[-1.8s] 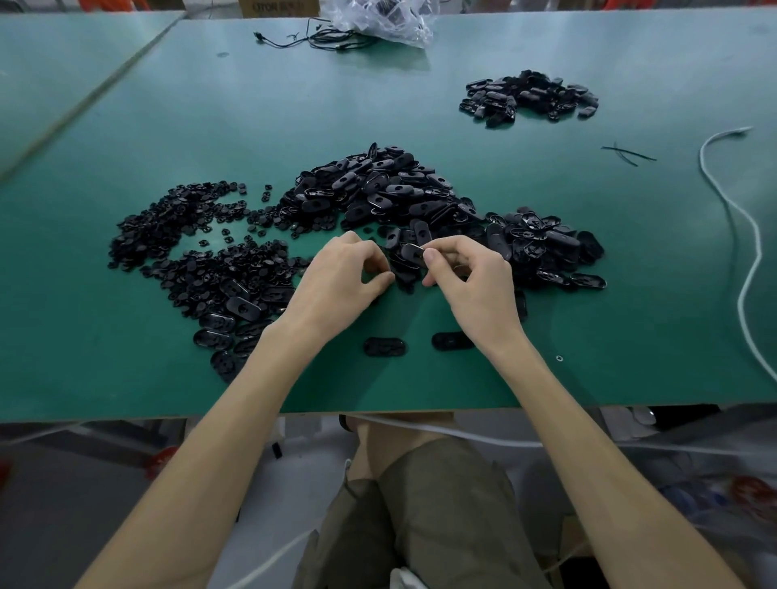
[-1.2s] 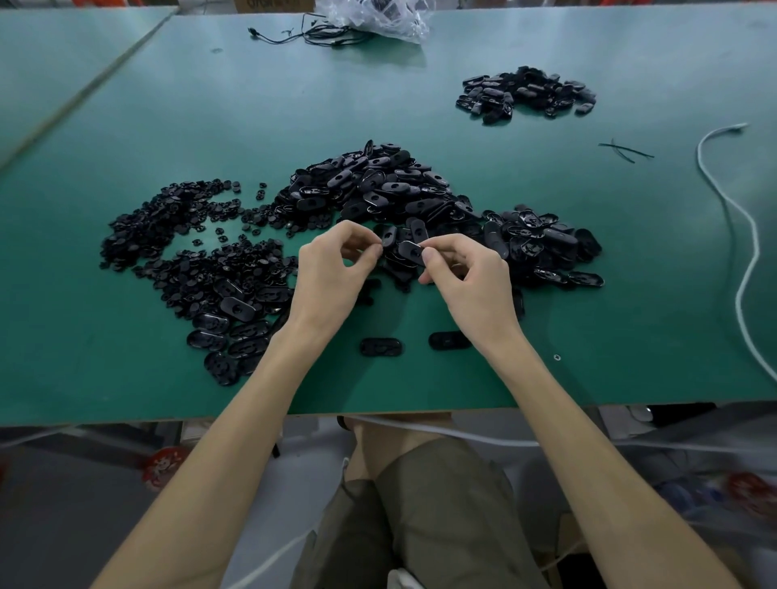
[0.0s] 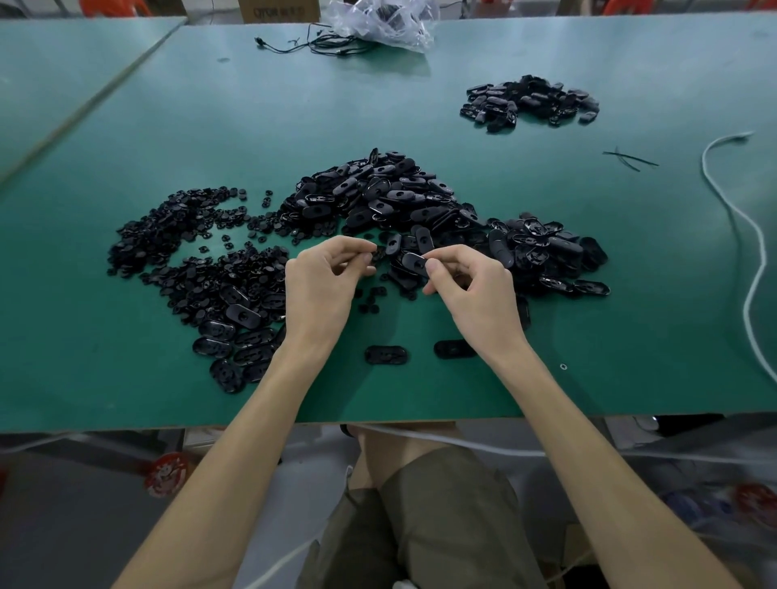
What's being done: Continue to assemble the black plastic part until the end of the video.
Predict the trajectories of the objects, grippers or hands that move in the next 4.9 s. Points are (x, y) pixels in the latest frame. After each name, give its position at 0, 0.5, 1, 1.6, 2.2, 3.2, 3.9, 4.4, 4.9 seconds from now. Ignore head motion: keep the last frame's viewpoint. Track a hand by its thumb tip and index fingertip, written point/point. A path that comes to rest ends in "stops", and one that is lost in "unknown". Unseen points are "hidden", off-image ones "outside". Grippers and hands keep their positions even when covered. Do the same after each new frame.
black oval plastic shell: (414, 264) (413, 263) (411, 267) (409, 267) (410, 272) (413, 280) (405, 263) stops
small black plastic insert: (378, 255) (396, 258) (406, 261) hidden hidden hidden hidden hidden hidden
left hand: (367, 255)/(373, 247) (394, 266)/(392, 252) (395, 264)/(399, 254) (395, 260)/(398, 254) (397, 269)/(403, 261) (404, 281)/(417, 266) (390, 271)/(391, 250) (396, 274)/(400, 254) (395, 268)/(390, 241)
right hand: (430, 259)/(422, 258) (428, 262)/(421, 260) (421, 267)/(416, 265) (419, 265)/(414, 269) (419, 268)/(414, 267) (421, 279)/(411, 273) (418, 275)/(416, 266) (411, 281)/(413, 272) (409, 279)/(413, 271)

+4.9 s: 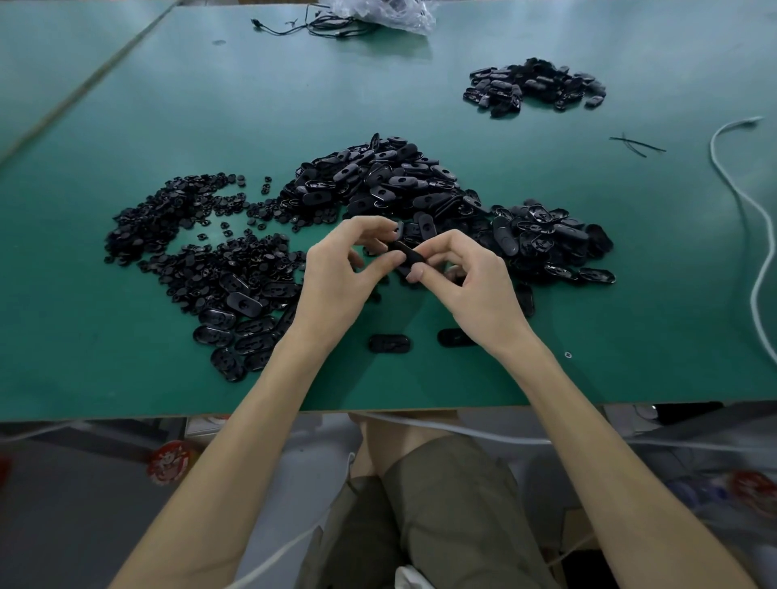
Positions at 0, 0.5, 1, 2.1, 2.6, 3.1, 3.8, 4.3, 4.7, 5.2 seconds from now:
black oval plastic shell: (409, 253) (409, 253) (413, 253) (409, 256) (406, 263) (400, 269) (404, 246) hidden hidden hidden
left hand: (398, 258)/(393, 231) (402, 256)/(405, 237) (401, 261)/(414, 239) (409, 268)/(411, 257) (400, 270)/(415, 254) (394, 273)/(410, 262) (386, 250)/(394, 234) (501, 212)/(514, 202) (514, 215)/(542, 210) (345, 246)/(360, 235)
right hand: (413, 269)/(417, 261) (407, 279)/(417, 278) (420, 259)/(420, 251) (424, 260)/(426, 255) (418, 271)/(424, 264) (414, 279)/(420, 271) (427, 260)/(426, 250) (423, 280)/(430, 258) unknown

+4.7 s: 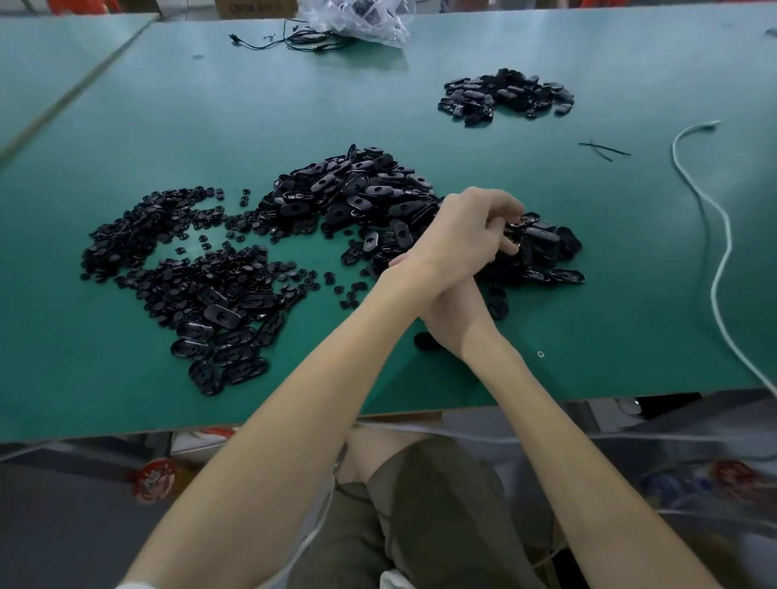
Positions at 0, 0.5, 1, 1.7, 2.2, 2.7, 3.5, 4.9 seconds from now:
black oval plastic shell: hidden hidden (400, 268) (399, 249) (397, 252) (398, 252) (396, 253) (394, 260)
small black plastic insert: hidden hidden (354, 263) (356, 246) (378, 243) (379, 244) (385, 245) hidden
left hand: (484, 218)/(511, 213) (323, 254)/(338, 242) (345, 258)/(343, 254) (340, 246)/(350, 243) (378, 253)/(371, 238) (377, 258)/(375, 236) (380, 251)/(384, 240) (391, 267)/(382, 262)

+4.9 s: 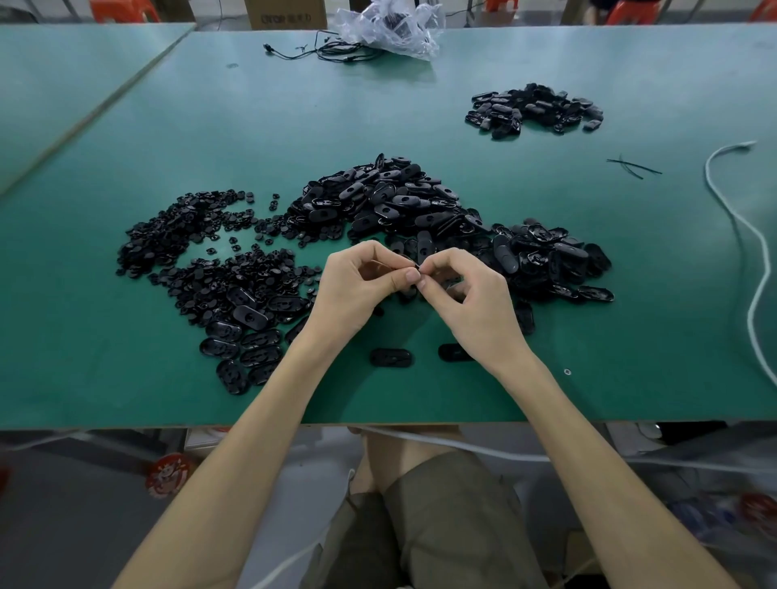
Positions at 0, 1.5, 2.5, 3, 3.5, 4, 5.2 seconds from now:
right hand: (421, 279)/(421, 278) (428, 280)/(432, 282) (441, 269)/(439, 262) (433, 269)/(433, 263) (429, 275)/(429, 269) (427, 280)/(425, 274) (430, 280)/(432, 264)

